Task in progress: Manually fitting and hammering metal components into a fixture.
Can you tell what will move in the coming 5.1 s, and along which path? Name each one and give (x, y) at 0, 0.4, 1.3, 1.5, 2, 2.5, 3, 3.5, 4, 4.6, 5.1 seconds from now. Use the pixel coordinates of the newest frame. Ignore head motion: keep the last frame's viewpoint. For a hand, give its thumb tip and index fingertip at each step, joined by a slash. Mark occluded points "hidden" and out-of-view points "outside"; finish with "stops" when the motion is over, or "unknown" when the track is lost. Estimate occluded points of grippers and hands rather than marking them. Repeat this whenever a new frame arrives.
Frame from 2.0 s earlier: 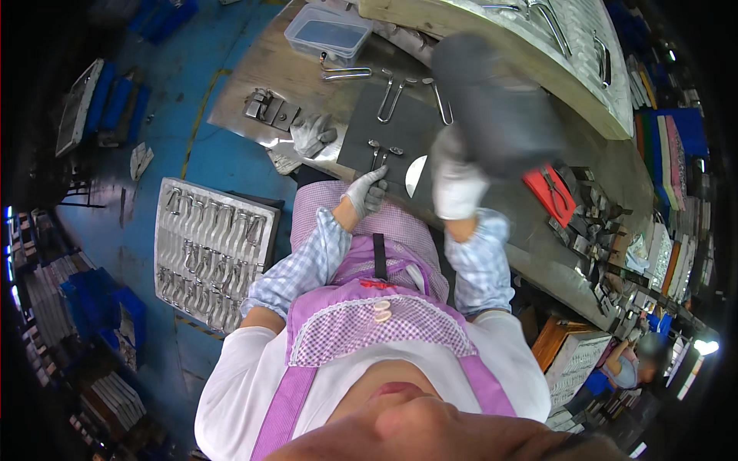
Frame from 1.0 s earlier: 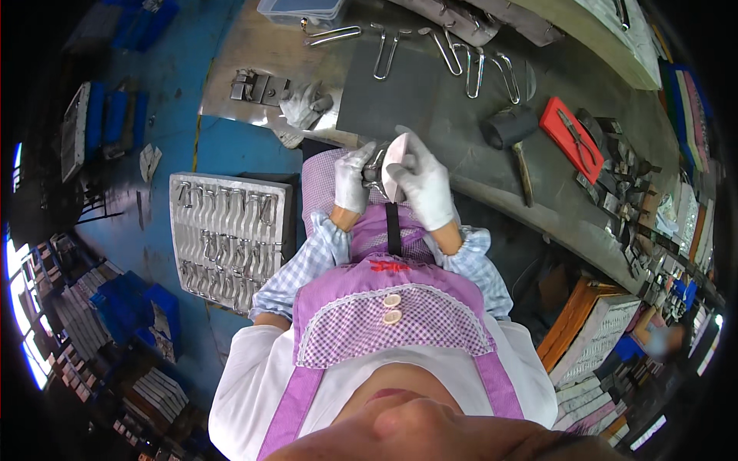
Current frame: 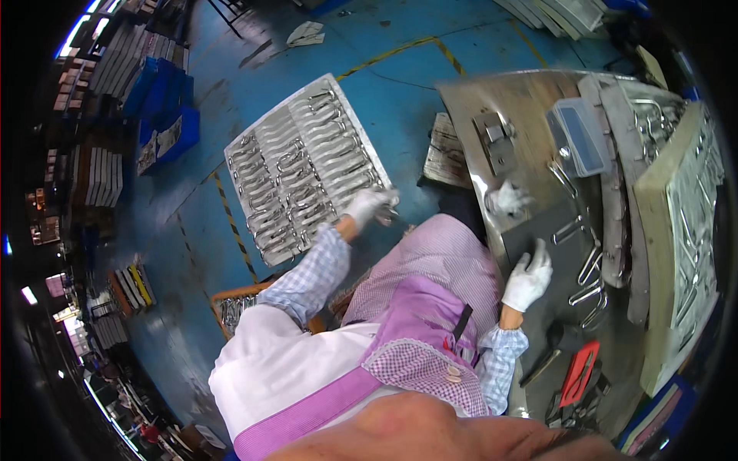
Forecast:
half-moon metal plate: (529, 285) (538, 273) stops
U-shaped chrome metal part: (389, 210) (287, 98) (314, 97) (321, 96) stops
left hand: (395, 190)/(395, 197) (284, 109)/(284, 106) (303, 103)/(302, 96) (296, 129)/(299, 122) (406, 217)/(419, 218) (434, 215)/(446, 217) (440, 216)/(449, 218) (444, 230)/(456, 234) (448, 232)/(459, 237) (445, 225)/(456, 230) (507, 202)/(515, 203)
right hand: (529, 255)/(541, 241) (521, 230)/(528, 221) (521, 240)/(530, 228) (520, 235)/(528, 223) (548, 271)/(554, 263) (537, 311)/(548, 307) stops

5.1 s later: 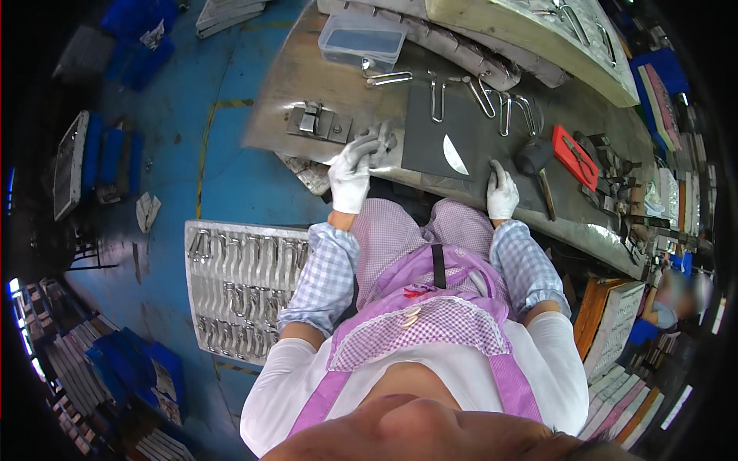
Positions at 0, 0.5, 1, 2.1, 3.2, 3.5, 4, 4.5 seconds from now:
U-shaped chrome metal part: (389, 78) (389, 78) (389, 78) (377, 79) (370, 100) stops
left hand: (369, 151)/(374, 144) (398, 155)/(406, 152) (355, 133)/(351, 118) (367, 88)/(344, 72) (351, 77)/(346, 74) (358, 77)/(355, 75) (358, 78)/(352, 79) (353, 78)/(346, 79)
right hand: (495, 174)/(495, 162) (493, 173)/(493, 159) (492, 176)/(492, 162) (479, 179)/(479, 157) (477, 179)/(477, 164) stops

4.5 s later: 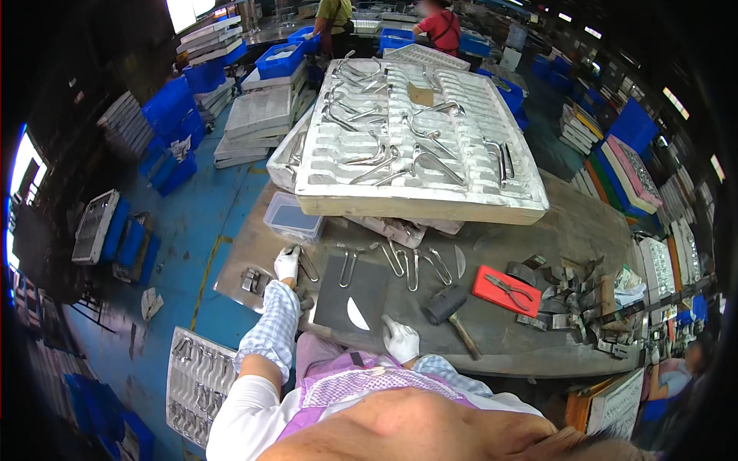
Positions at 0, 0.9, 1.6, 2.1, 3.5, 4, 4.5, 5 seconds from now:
black rubber mallet: (447, 310) (447, 310) (447, 310) (447, 310) (447, 310) (447, 306) (404, 300) (454, 314)
half-moon metal plate: (356, 315) (356, 315) (356, 315) (356, 315) (336, 333) (370, 314) (370, 314) (372, 307)
U-shaped chrome metal part: (307, 265) (305, 269) (303, 260) (336, 330) (331, 349) (322, 322) (349, 309) (355, 325)
left hand: (298, 248)/(295, 247) (294, 257)/(291, 254) (291, 241)/(289, 241) (336, 318)/(333, 309) (325, 330)/(333, 330) (328, 321)/(330, 323) (342, 324)/(343, 324) (358, 330)/(354, 328)
right hand: (388, 330)/(386, 320) (383, 337)/(382, 326) (388, 326)/(388, 317) (330, 348)/(331, 337) (338, 342)/(338, 319) (448, 320)/(459, 310) (375, 323)/(381, 318) (372, 318)/(381, 300)

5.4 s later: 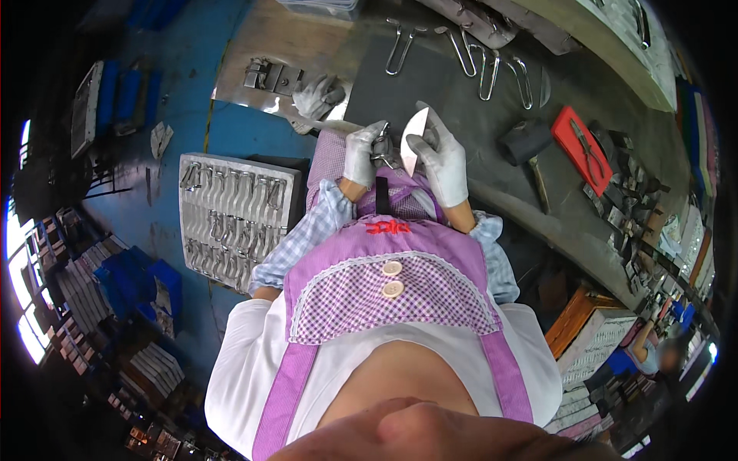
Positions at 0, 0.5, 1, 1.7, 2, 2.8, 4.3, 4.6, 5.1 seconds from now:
black rubber mallet: (528, 149) (528, 149) (528, 149) (528, 149) (528, 149) (528, 149) (424, 117) (524, 136) (525, 148)
half-moon metal plate: (413, 138) (391, 143) hidden hidden hidden hidden hidden (413, 104) (387, 135)
U-shaped chrome metal part: (384, 150) (382, 160) (269, 186) (202, 185) (201, 185) hidden hidden hidden hidden
U-shaped chrome metal part: (400, 48) (400, 48) (400, 48) (400, 48) (400, 48) (418, 29) (381, 110) (391, 131) (373, 151)
left hand: (378, 127)/(392, 130) (382, 143)/(388, 137) (259, 171)/(272, 174) (207, 184)/(206, 181) (207, 191)/(209, 187) (404, 62)/(392, 36) (378, 128)/(383, 117) (388, 134)/(384, 129) (365, 133)/(374, 140)
right hand: (405, 143)/(414, 111) (387, 157)/(386, 122) (421, 98)/(427, 80) (427, 96)/(427, 78) (425, 97)/(423, 78) (419, 104)/(420, 88) (436, 152)/(442, 138) (512, 144)/(522, 134) (387, 144)/(394, 110)

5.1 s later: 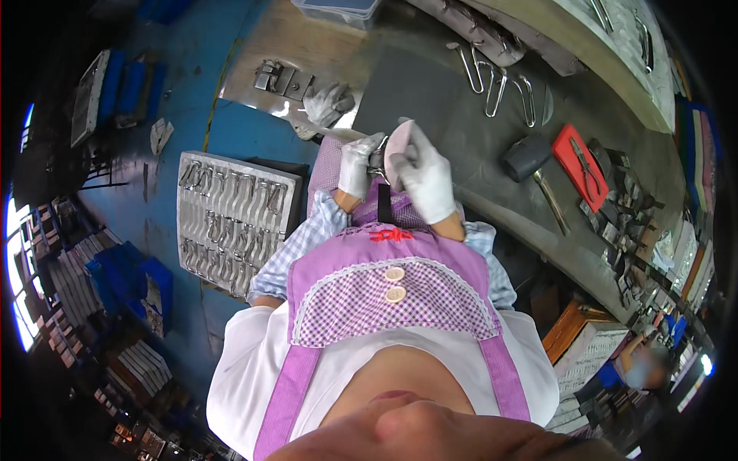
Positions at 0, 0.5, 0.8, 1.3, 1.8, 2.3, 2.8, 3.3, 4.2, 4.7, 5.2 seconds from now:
black rubber mallet: (533, 165) (533, 165) (533, 165) (533, 172) (457, 140) (525, 161) stops
half-moon metal plate: (398, 148) (390, 153) (391, 153) (438, 136) (439, 131) (440, 126) (408, 149) (413, 117) hidden hidden hidden
U-shaped chrome metal part: (379, 161) (379, 172) (380, 171) (387, 128) (404, 129) (403, 153) (387, 172) (351, 174) (219, 187) (213, 179) (205, 180)
left hand: (375, 143)/(383, 151) (380, 161)/(383, 145) (385, 151)/(385, 151) (384, 132)/(378, 118) (400, 134)/(383, 134) (399, 139)/(406, 147) (391, 156)/(395, 147) (340, 151)/(348, 165) (216, 185)/(215, 182) (209, 178)/(209, 177) (199, 178)/(201, 178)
right hand: (397, 156)/(406, 123) (391, 169)/(392, 131) (389, 172)/(387, 137) (537, 199)/(548, 183) (446, 160)/(460, 149) (433, 137)/(457, 116) (404, 165)/(409, 128) (415, 115)/(427, 95) (426, 114)/(427, 95) stops

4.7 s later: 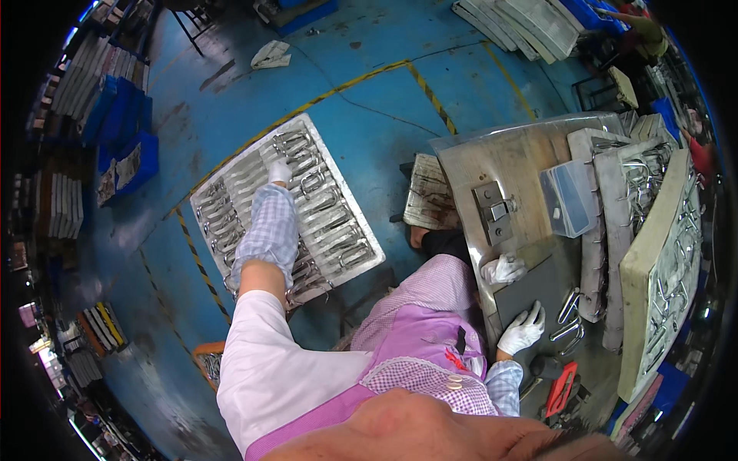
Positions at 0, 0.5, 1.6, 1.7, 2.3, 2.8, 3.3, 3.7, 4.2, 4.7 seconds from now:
black rubber mallet: (543, 370) (543, 370) (543, 370) (543, 370) (543, 370) (543, 361) (533, 353) (557, 365) stops
half-moon metal plate: hidden hidden (537, 324) (537, 324) (537, 324) (537, 324) (537, 324) (529, 317) (524, 348) (528, 354)
U-shaped chrome metal part: (565, 331) (565, 331) (568, 312) (570, 314) (544, 338) (511, 310) (506, 306) (509, 333) (500, 342) (487, 336)
left hand: (296, 163)/(294, 160) (288, 154)/(287, 153) (512, 339)/(521, 334) (515, 336)/(523, 330) (539, 334)/(521, 339) (507, 312)/(496, 298) (502, 305)/(493, 304) (510, 325)/(501, 325) (507, 323)/(507, 326) (493, 323)/(494, 319)
right hand: (528, 313)/(540, 302) (527, 309)/(539, 299) (552, 314)/(556, 302) (555, 316)/(559, 305) (535, 351)/(564, 341) (531, 365)/(535, 365) (532, 364)/(535, 358) (513, 313)/(531, 307) (505, 347)/(522, 326) (508, 353)/(525, 330)

